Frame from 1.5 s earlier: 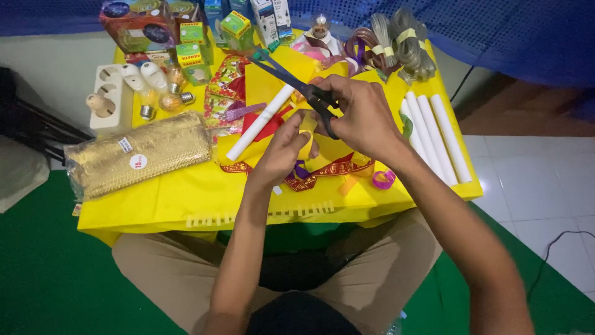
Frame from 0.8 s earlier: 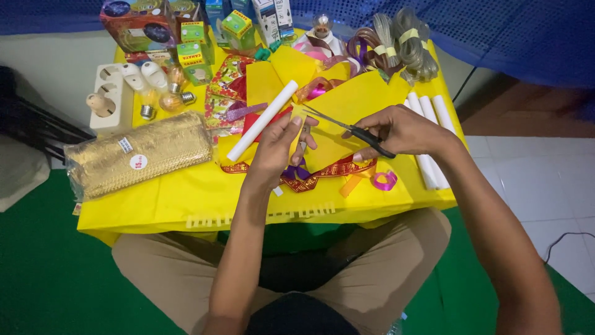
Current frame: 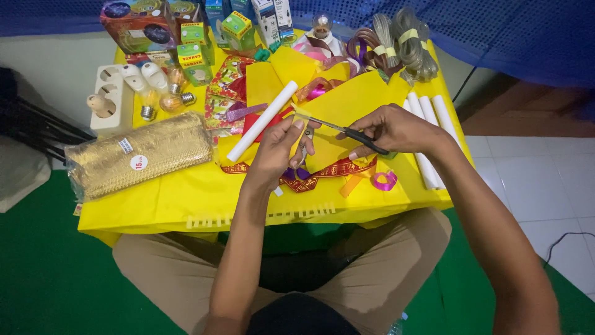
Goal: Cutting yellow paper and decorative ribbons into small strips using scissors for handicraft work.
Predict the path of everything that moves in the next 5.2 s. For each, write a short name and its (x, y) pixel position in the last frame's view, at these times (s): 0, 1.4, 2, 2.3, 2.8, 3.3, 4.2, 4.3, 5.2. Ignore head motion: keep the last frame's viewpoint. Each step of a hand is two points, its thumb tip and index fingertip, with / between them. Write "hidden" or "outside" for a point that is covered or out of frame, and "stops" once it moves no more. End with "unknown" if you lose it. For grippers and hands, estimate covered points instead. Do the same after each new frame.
black-handled scissors: (345, 131) (344, 131) (343, 138) (340, 141) (365, 96) (351, 96) (324, 191) (325, 179) (301, 107)
roll of yellow tape: (297, 144) (275, 126) (270, 128) (276, 129) (282, 132) (284, 133) (268, 134) (268, 131) (307, 149)
left hand: (300, 122)/(317, 124) (293, 118)/(293, 118) (289, 120)/(289, 122) (298, 130)/(300, 126) (297, 116)/(298, 115) (297, 118)/(304, 115) (268, 108)/(279, 103) (266, 114)/(281, 103) (306, 144)/(307, 110)
right hand: (351, 160)/(342, 139) (367, 144)/(353, 131) (356, 153)/(349, 135) (358, 158)/(347, 133) (328, 124)/(337, 109) (315, 115)/(328, 98) (339, 200)/(327, 186) (337, 194)/(330, 180) (322, 132)/(313, 107)

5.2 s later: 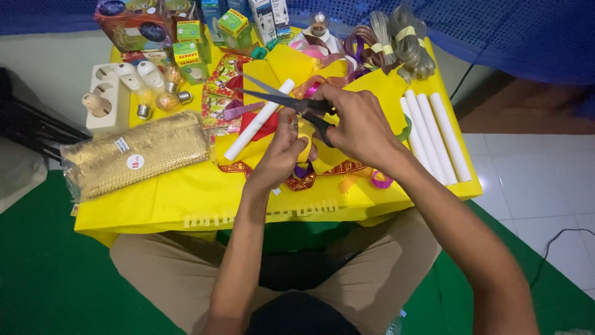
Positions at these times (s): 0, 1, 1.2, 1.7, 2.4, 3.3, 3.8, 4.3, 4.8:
black-handled scissors: (297, 105) (346, 134) (342, 134) (342, 133) (348, 124) (344, 128) (343, 92) (350, 168) (326, 189)
roll of yellow tape: (304, 148) (295, 142) (296, 143) (295, 142) (288, 143) (264, 121) (277, 126) stops
left hand: (304, 142)/(303, 109) (297, 120)/(312, 126) (299, 122)/(314, 126) (299, 123)/(315, 124) (291, 124)/(306, 126) (276, 106)/(284, 114) (291, 112)/(299, 122) (277, 117)/(294, 103) (279, 124)/(293, 98)
right hand: (319, 130)/(310, 105) (348, 165)/(351, 152) (348, 164)/(349, 152) (347, 161)/(347, 150) (352, 147)/(348, 136) (348, 149)/(344, 132) (305, 116)/(316, 99) (348, 190)/(339, 176) (343, 203)/(332, 187)

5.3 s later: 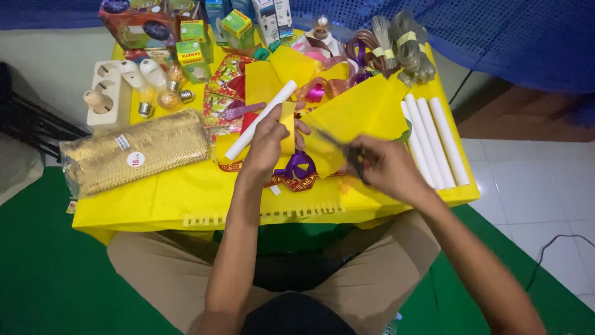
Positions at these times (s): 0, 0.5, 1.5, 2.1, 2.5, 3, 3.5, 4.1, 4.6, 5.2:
black-handled scissors: (344, 149) (297, 108) (334, 105) (344, 137) (342, 137) (341, 136) (340, 135) (348, 127) (346, 127) (341, 138)
roll of yellow tape: (289, 130) (303, 145) (297, 139) (297, 141) (296, 142) (295, 143) (291, 147) (288, 150) (269, 119) (269, 120)
left hand: (286, 132)/(303, 104) (302, 141)/(316, 120) (296, 121)/(312, 125) (297, 119)/(313, 124) (296, 120)/(312, 126) (295, 121)/(313, 127) (294, 124)/(312, 128) (291, 134)/(304, 138) (292, 116)/(287, 106) (293, 126)/(291, 111)
right hand: (346, 173)/(346, 156) (315, 124)/(309, 103) (333, 138)/(340, 125) (347, 164)/(353, 155) (345, 164)/(348, 155) (345, 163)/(347, 155) (346, 158)/(347, 152) (370, 139)/(357, 123) (379, 133)/(365, 123) (371, 146)/(356, 127)

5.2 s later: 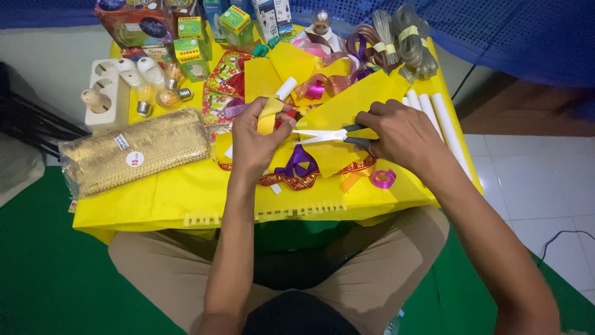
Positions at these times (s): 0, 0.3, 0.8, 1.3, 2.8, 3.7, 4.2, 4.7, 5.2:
black-handled scissors: (342, 135) (351, 116) (356, 94) (347, 183) (303, 87) (341, 110) (342, 130) stops
roll of yellow tape: (270, 117) (265, 116) (276, 120) (273, 115) (304, 132) (293, 135) (293, 142) stops
left hand: (293, 123)/(291, 108) (288, 115)/(280, 103) (301, 116)/(294, 107) (286, 104)/(287, 99) (305, 135)/(303, 90) (294, 117)/(310, 122) stops
right hand: (372, 143)/(357, 124) (352, 136)/(351, 117) (314, 116)/(325, 101) (356, 201)/(347, 186) (314, 116)/(309, 90) (345, 142)/(348, 125) (347, 162)/(350, 149) (346, 159)/(347, 149) (345, 157)/(343, 146)

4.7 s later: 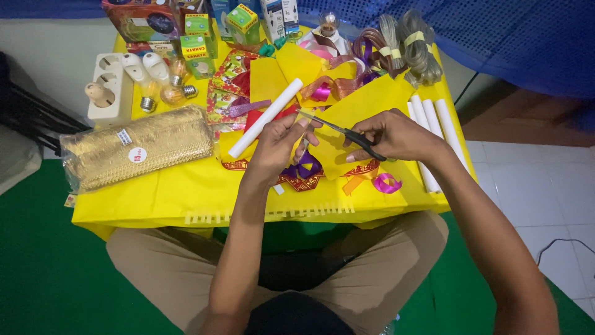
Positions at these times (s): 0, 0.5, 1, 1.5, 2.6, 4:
black-handled scissors: (345, 132) (344, 132) (349, 128) (344, 140) (373, 166) (307, 99)
roll of yellow tape: (297, 144) (297, 144) (289, 139) (274, 121) (284, 119) (303, 138)
left hand: (304, 119)/(317, 127) (302, 120)/(317, 124) (291, 111)/(306, 123) (294, 114)/(293, 120) (290, 110)/(300, 109) (304, 135)/(317, 114)
right hand: (351, 161)/(351, 151) (349, 159)/(347, 148) (360, 146)/(353, 132) (372, 154)/(357, 137) (375, 192)/(367, 174) (313, 120)/(312, 97)

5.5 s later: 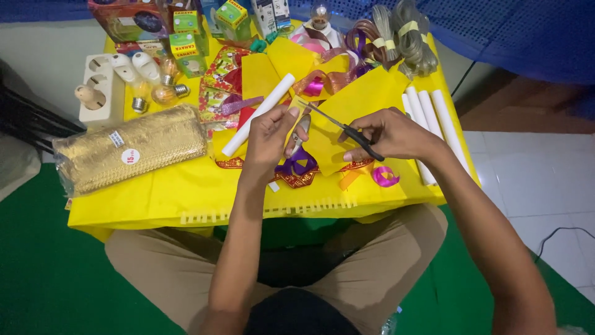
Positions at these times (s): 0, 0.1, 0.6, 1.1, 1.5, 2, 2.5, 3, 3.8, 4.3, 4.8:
black-handled scissors: (345, 128) (342, 127) (337, 128) (336, 127) (335, 128) (337, 123) (350, 101) (340, 115) (334, 125) (345, 74) (374, 156)
roll of yellow tape: (297, 134) (296, 134) (293, 134) (293, 134) (292, 135) (289, 139) (285, 152) (263, 103) (255, 97) (267, 103) (264, 99)
left hand: (296, 108)/(306, 113) (296, 109)/(306, 113) (291, 108)/(302, 112) (291, 108)/(301, 112) (289, 108)/(300, 111) (292, 112)/(301, 114) (288, 127)/(296, 130) (289, 107)/(280, 92) (278, 92)/(269, 80) (291, 98)/(281, 85) (277, 91)/(278, 84)
right hand: (345, 159)/(348, 147) (344, 159)/(347, 148) (338, 158)/(340, 145) (337, 156)/(340, 145) (337, 154)/(339, 145) (345, 146)/(344, 138) (355, 127)/(355, 120) (371, 128)/(358, 110) (344, 148)/(336, 127) (299, 94)/(311, 75) (366, 182)/(358, 165)

